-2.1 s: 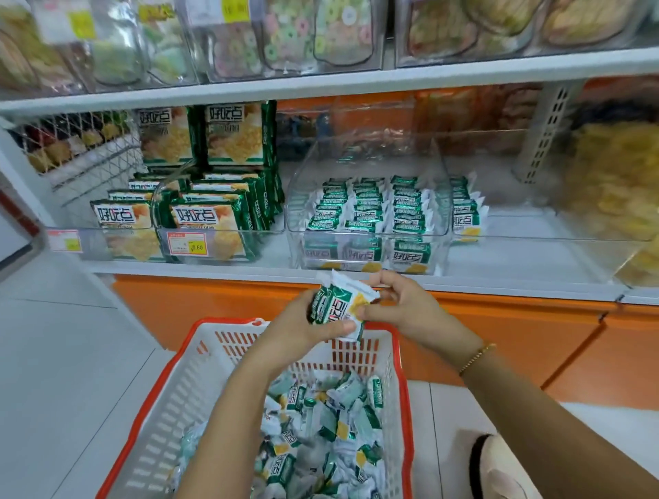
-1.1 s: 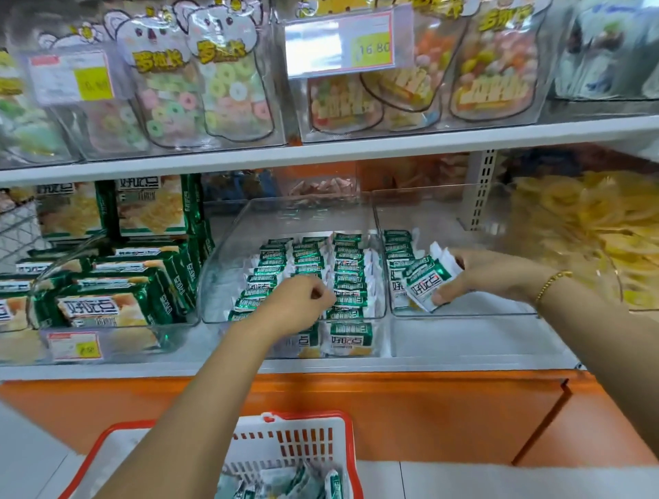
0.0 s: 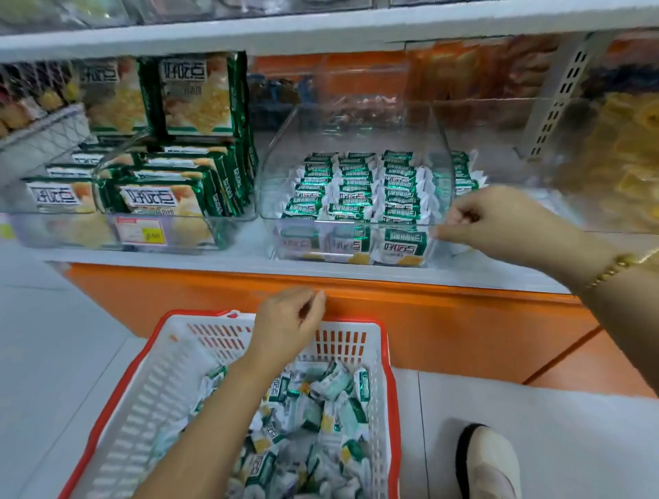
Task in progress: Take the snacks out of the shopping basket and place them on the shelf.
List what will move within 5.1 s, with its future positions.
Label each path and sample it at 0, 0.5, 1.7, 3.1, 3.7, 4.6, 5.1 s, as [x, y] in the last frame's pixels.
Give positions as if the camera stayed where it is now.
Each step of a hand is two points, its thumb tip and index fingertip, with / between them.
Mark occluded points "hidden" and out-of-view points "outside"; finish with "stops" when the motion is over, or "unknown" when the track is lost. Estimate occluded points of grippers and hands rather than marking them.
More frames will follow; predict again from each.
bunch of green and white snack packets: hidden hidden [292, 330] [417, 238] [536, 195] [507, 246] [469, 252]
left hand: [322, 290]/[310, 316] [304, 422]/[297, 424] [285, 354]/[278, 321] [438, 279]/[401, 223] [493, 201]/[491, 181] [459, 215]/[472, 207] [492, 204]/[496, 214]
right hand: [427, 228]/[466, 235] [345, 372]/[329, 369] [299, 341]/[289, 314] [431, 273]/[399, 199] [554, 213]/[529, 180] [525, 248]/[547, 243] [485, 242]/[503, 243]

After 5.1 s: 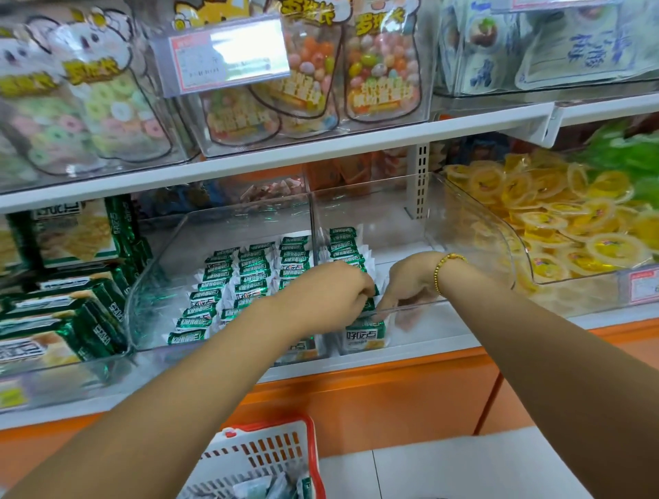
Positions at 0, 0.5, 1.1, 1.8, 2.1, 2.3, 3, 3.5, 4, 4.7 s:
green and white snack packet: hidden hidden hidden outside [185, 482] [168, 454] [248, 391] [354, 263] [384, 231] [375, 231]
green and white snack packet: hidden hidden hidden outside [229, 454] [230, 423] [290, 360] [356, 267] [387, 242] [378, 242]
left hand: [359, 289]/[369, 295] [242, 400]/[232, 427] outside outside outside/[185, 460] [183, 481]/[166, 432] [272, 419]/[243, 347] [337, 252]/[326, 218] [300, 284]/[295, 265] [284, 271]/[285, 258]
right hand: [371, 320]/[388, 315] [338, 284]/[367, 290] outside outside [196, 467]/[203, 471] [191, 458]/[207, 443] [249, 379]/[273, 342] [349, 297]/[343, 264] [384, 252]/[382, 226] [378, 239]/[385, 214]

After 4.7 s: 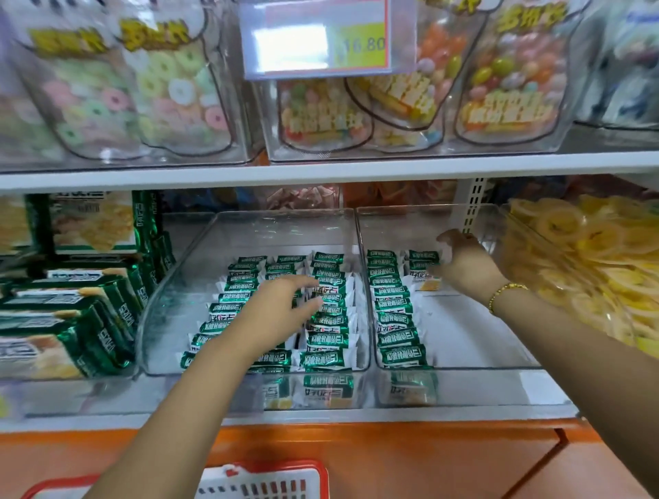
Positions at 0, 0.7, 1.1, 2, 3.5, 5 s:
green and white snack packet: [423, 273] [415, 287] hidden hidden hidden hidden
green and white snack packet: hidden outside outside outside [411, 300] [405, 326]
green and white snack packet: hidden outside outside outside [411, 312] [431, 298]
left hand: [323, 297]/[324, 280] outside outside outside [358, 281]/[356, 310] [190, 460]/outside
right hand: [427, 271]/[437, 243] outside outside outside [400, 319]/[429, 312] [291, 404]/[332, 410]

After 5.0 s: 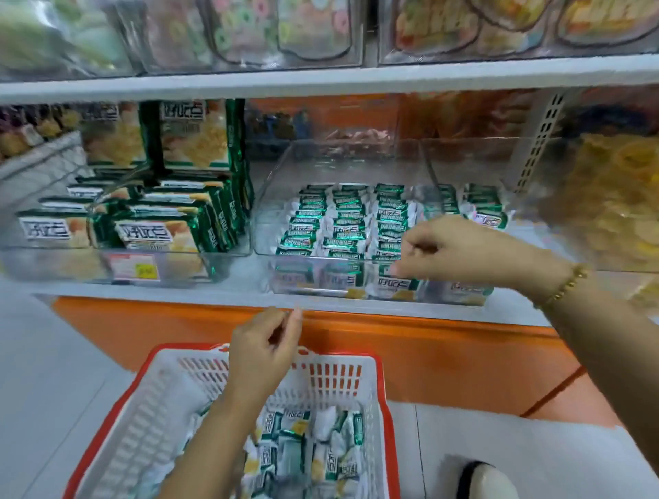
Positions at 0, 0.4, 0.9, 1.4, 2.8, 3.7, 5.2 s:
bunch of green and white snack packets: hidden [285, 421] [288, 421] [293, 433] [496, 169] [496, 244] hidden
left hand: [297, 310]/[281, 344] [254, 411]/[254, 407] [276, 417]/[269, 408] [271, 429]/[256, 435] [415, 203]/[407, 214] [389, 208]/[390, 212] outside/[243, 485]
right hand: [381, 268]/[414, 274] [293, 414]/[305, 398] [292, 430]/[303, 412] [287, 460]/[304, 425] [480, 201]/[504, 168] [503, 248]/[509, 206] [251, 453]/[263, 456]

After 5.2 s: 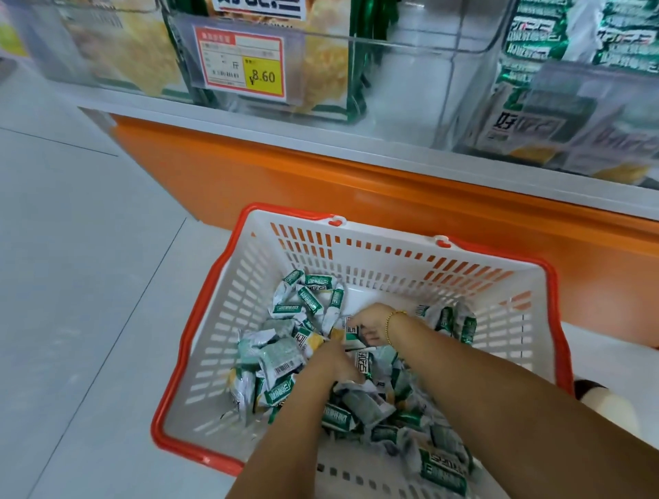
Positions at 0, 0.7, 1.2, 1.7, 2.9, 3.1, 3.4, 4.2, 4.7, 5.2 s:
green and white snack packet: [350, 333] [436, 316] [571, 281] hidden outside outside outside hidden hidden hidden
green and white snack packet: [360, 365] [377, 361] [537, 298] hidden outside outside stops
green and white snack packet: hidden hidden hidden hidden hidden hidden hidden [353, 308] [358, 326] [373, 298]
green and white snack packet: hidden hidden hidden hidden hidden hidden hidden [412, 348] [418, 355] [427, 338]
left hand: [363, 377]/[337, 352] [373, 378]/[364, 373] [509, 322]/[492, 323] outside outside outside [520, 231]/[494, 271] [357, 317]/[344, 290] [352, 338]/[349, 311] [379, 294]/[370, 280]
right hand: [346, 327]/[354, 329] [442, 318]/[443, 317] [554, 300]/[537, 283] unknown

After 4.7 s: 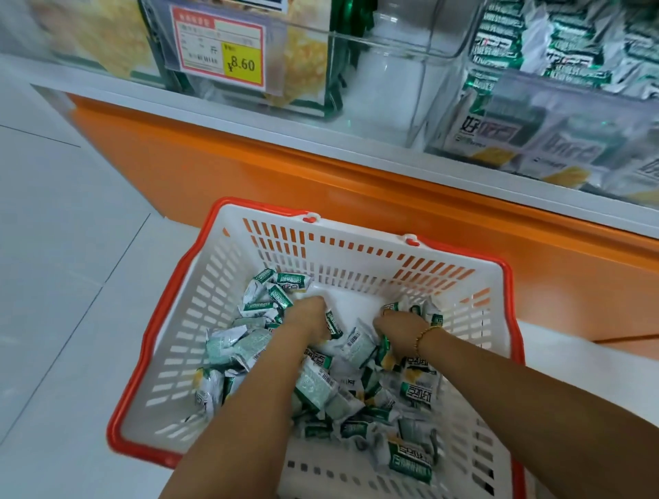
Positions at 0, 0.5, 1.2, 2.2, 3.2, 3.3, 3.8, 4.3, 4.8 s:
green and white snack packet: [329, 324] [346, 294] outside outside outside outside outside outside hidden
green and white snack packet: [387, 352] [396, 333] outside outside outside outside outside outside hidden
green and white snack packet: hidden hidden hidden hidden hidden hidden hidden [384, 351] [366, 337]
green and white snack packet: hidden hidden hidden hidden hidden hidden hidden [442, 326] [391, 317]
left hand: [323, 336]/[320, 310] [351, 290]/[342, 277] outside outside outside outside outside [381, 310]/[374, 297] [378, 359]/[358, 318]
right hand: [395, 356]/[386, 335] [397, 340]/[388, 309] outside outside outside outside outside [465, 305]/[443, 281] [395, 314]/[392, 305]

